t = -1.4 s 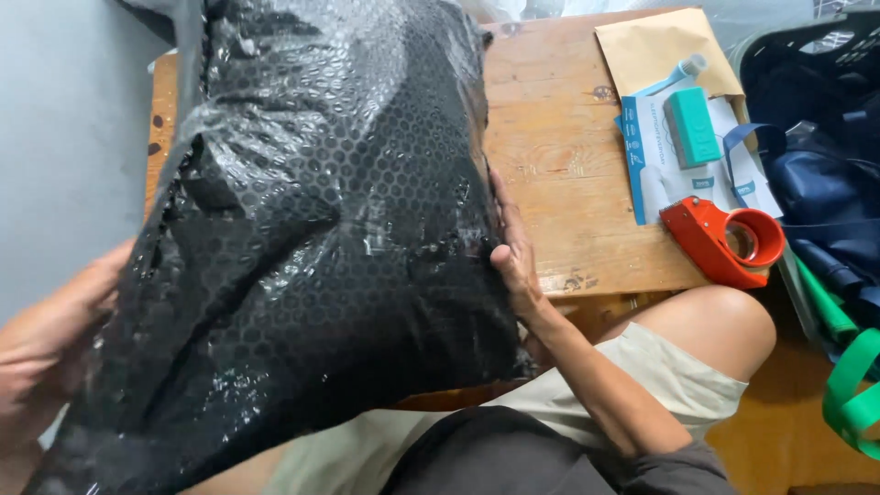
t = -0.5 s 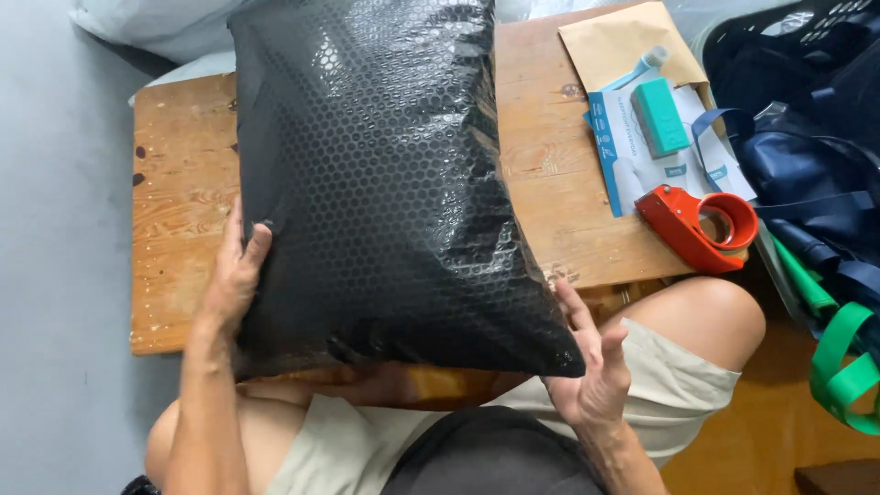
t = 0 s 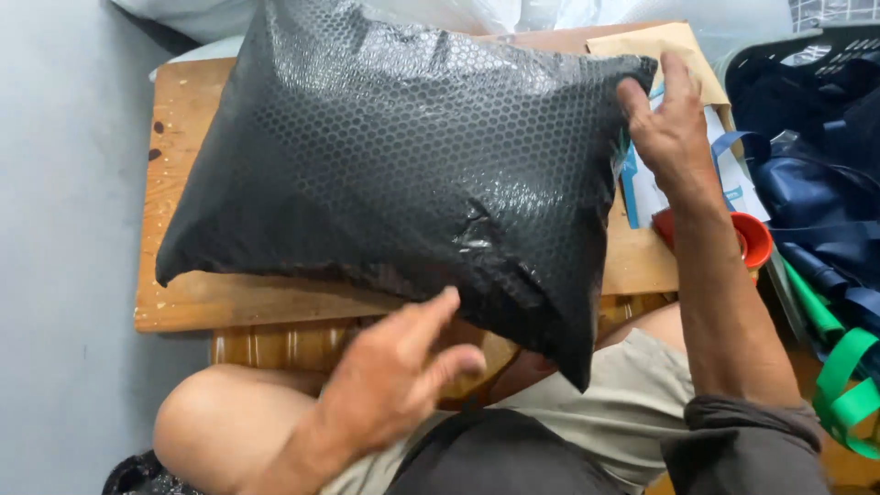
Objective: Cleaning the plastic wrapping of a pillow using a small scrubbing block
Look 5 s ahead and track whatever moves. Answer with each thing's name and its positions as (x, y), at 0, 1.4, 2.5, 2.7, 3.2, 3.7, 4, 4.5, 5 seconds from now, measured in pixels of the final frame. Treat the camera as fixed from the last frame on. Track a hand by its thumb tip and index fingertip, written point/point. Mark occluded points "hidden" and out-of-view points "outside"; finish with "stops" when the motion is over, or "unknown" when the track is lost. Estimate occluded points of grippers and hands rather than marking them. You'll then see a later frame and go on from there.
left hand: (475, 365)/(453, 299) (294, 126)/(249, 90) (283, 126)/(233, 92) (289, 122)/(229, 84) (307, 34)/(293, 60) (273, 15)/(221, 25) (239, 158)/(230, 144) (233, 181)/(250, 180) (240, 180)/(249, 180)
right hand: (626, 87)/(665, 56) (456, 200)/(480, 125) (515, 248)/(575, 178) (564, 224)/(600, 170) (504, 65)/(540, 44) (544, 59)/(586, 42) (595, 157)/(615, 134) (597, 151)/(613, 128) (631, 38)/(645, 41)

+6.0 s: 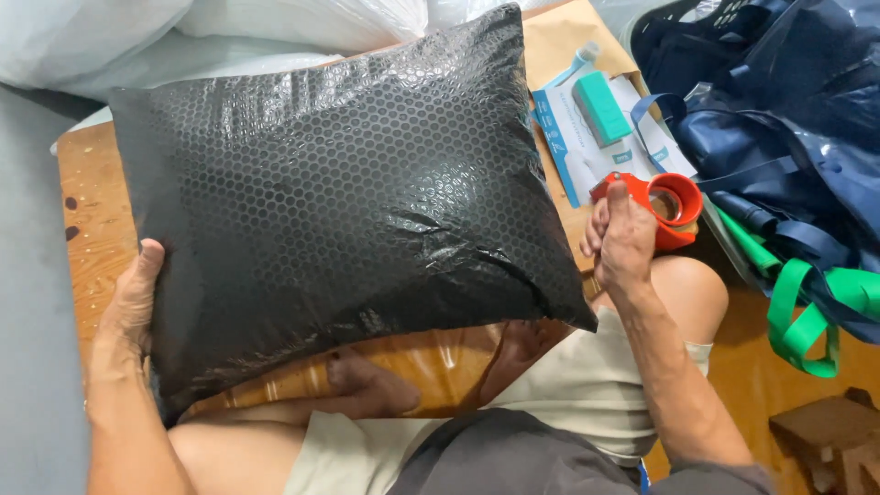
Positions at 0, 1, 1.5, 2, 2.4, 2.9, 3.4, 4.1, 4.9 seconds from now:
pillow in black bubble wrap: (344, 206) (343, 201) (406, 181) (669, 252) outside outside outside outside hidden
left hand: (151, 248)/(175, 246) (96, 253)/(132, 248) unknown
right hand: (622, 186)/(608, 223) (553, 176)/(551, 159) (649, 241)/(641, 222) outside outside outside outside outside unknown

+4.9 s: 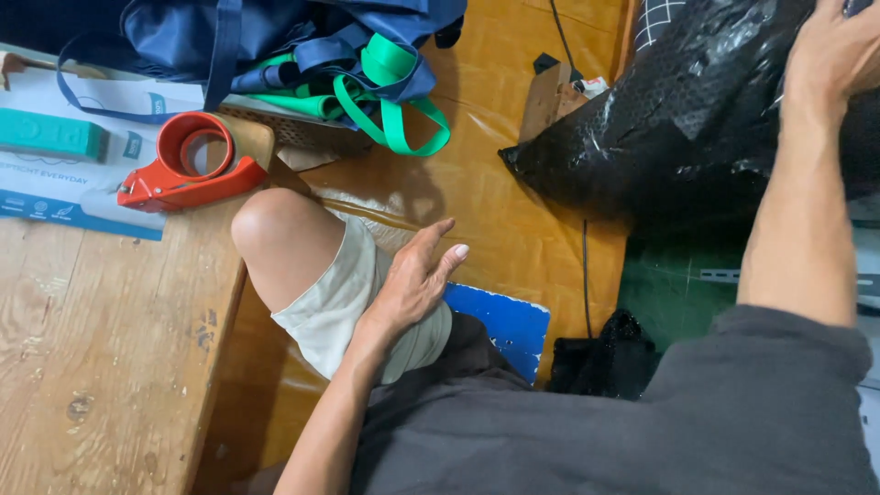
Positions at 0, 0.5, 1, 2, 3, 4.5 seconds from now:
left hand: (459, 253)/(448, 224) (459, 261)/(450, 226) (331, 348)/(330, 332) outside outside outside

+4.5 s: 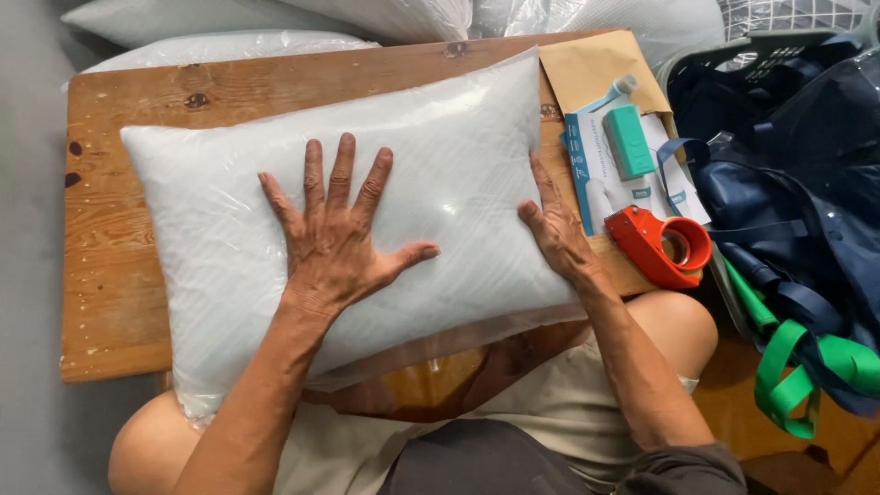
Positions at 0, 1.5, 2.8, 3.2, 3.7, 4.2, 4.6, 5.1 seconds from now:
white pillow in clear plastic: (364, 234) (362, 234) (381, 223) (363, 220) (363, 214) (369, 226) (370, 220) (384, 210)
teal scrubbing block: (628, 142) (484, 59) (550, 53) (528, 200) (411, 156) (548, 97) (587, 108) (470, 158)
left hand: (439, 256)/(387, 152) (490, 314)/(466, 222) (494, 306)/(462, 214) (491, 310)/(434, 210) (470, 307)/(377, 210) (480, 300)/(394, 195) (466, 290)/(387, 180) (423, 289)/(341, 160)
right hand: (523, 202)/(532, 156) (507, 62)/(510, 71) (552, 85)/(564, 54) (540, 232)/(526, 190) (428, 174)/(415, 139) (538, 118)/(565, 98) (580, 121)/(599, 112) (474, 185)/(481, 143)

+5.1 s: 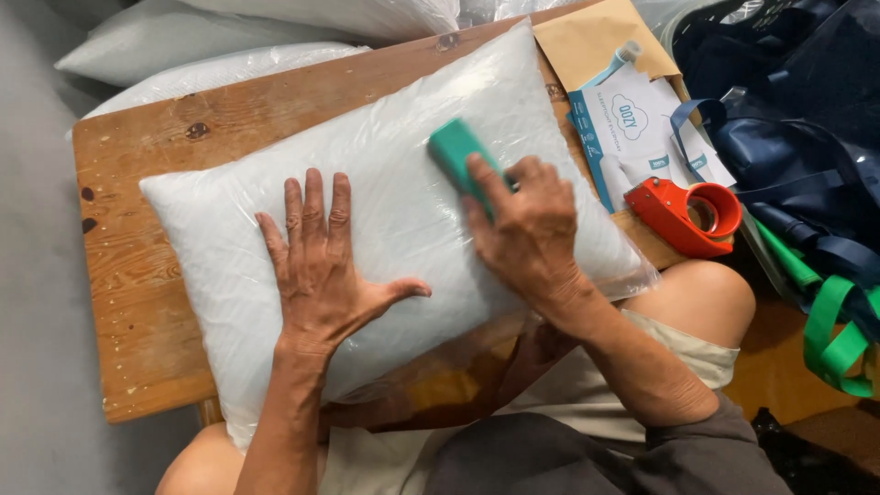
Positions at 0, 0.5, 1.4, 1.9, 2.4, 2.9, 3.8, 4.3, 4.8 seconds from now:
white pillow in clear plastic: (385, 227) (381, 236) (385, 228) (392, 230) (391, 224) (391, 228) (394, 219) (405, 218) (397, 220)
teal scrubbing block: (466, 162) (563, 154) (574, 167) (473, 234) (584, 189) (572, 217) (589, 192) (429, 313) (600, 206)
left hand: (432, 299)/(339, 180) (428, 292)/(338, 178) (414, 270)/(333, 176) (375, 269)/(329, 170) (413, 273)/(347, 175) (428, 316)/(362, 172) (420, 349)/(367, 195) (412, 346)/(368, 215) (418, 356)/(368, 214)
right hand: (472, 190)/(475, 148) (563, 166)/(574, 162) (568, 183)/(589, 160) (478, 273)/(487, 228) (577, 214)/(596, 182) (559, 262)/(602, 199) (594, 209)/(599, 184) (422, 337)/(410, 317) (609, 227)/(605, 196)

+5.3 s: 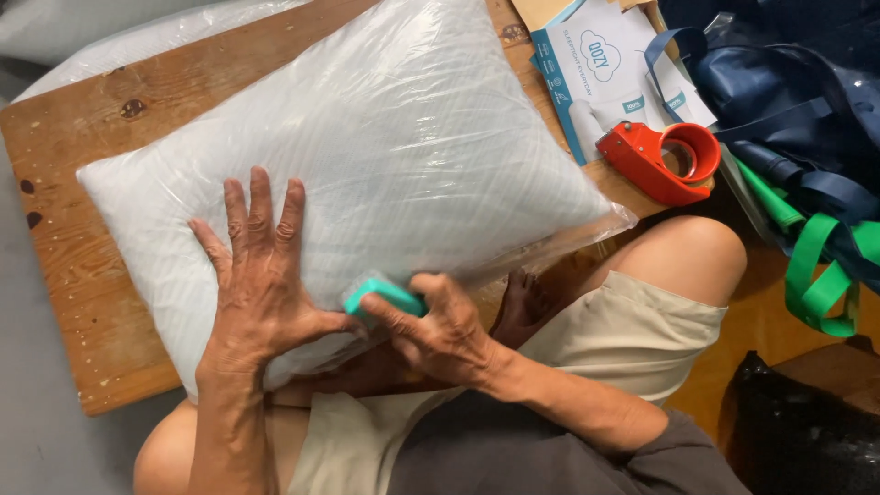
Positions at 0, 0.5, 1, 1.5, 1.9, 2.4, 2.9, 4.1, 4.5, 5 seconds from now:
white pillow in clear plastic: (344, 193) (343, 192) (346, 194) (345, 192) (351, 191) (330, 198) (325, 191) (319, 213) (324, 209) (304, 212)
teal scrubbing block: (384, 298) (433, 290) (605, 205) (617, 184) (357, 305) (591, 115) (269, 98) outside (531, 122) (516, 169)
left hand: (371, 336)/(299, 187) (371, 339)/(301, 181) (371, 338)/(301, 185) (371, 344)/(300, 187) (361, 364)/(294, 190) (336, 267)/(232, 152) (372, 241)/(234, 159) (381, 251)/(238, 167) (370, 244)/(233, 165) (167, 215)/(96, 193)
right hand: (398, 318)/(366, 305) (434, 310)/(434, 292) (593, 222)/(625, 171) (605, 206)/(639, 159) (349, 333)/(337, 311) (585, 137)/(607, 80) (292, 127)/(256, 91) outside (543, 134)/(535, 120) (506, 191)/(535, 142)

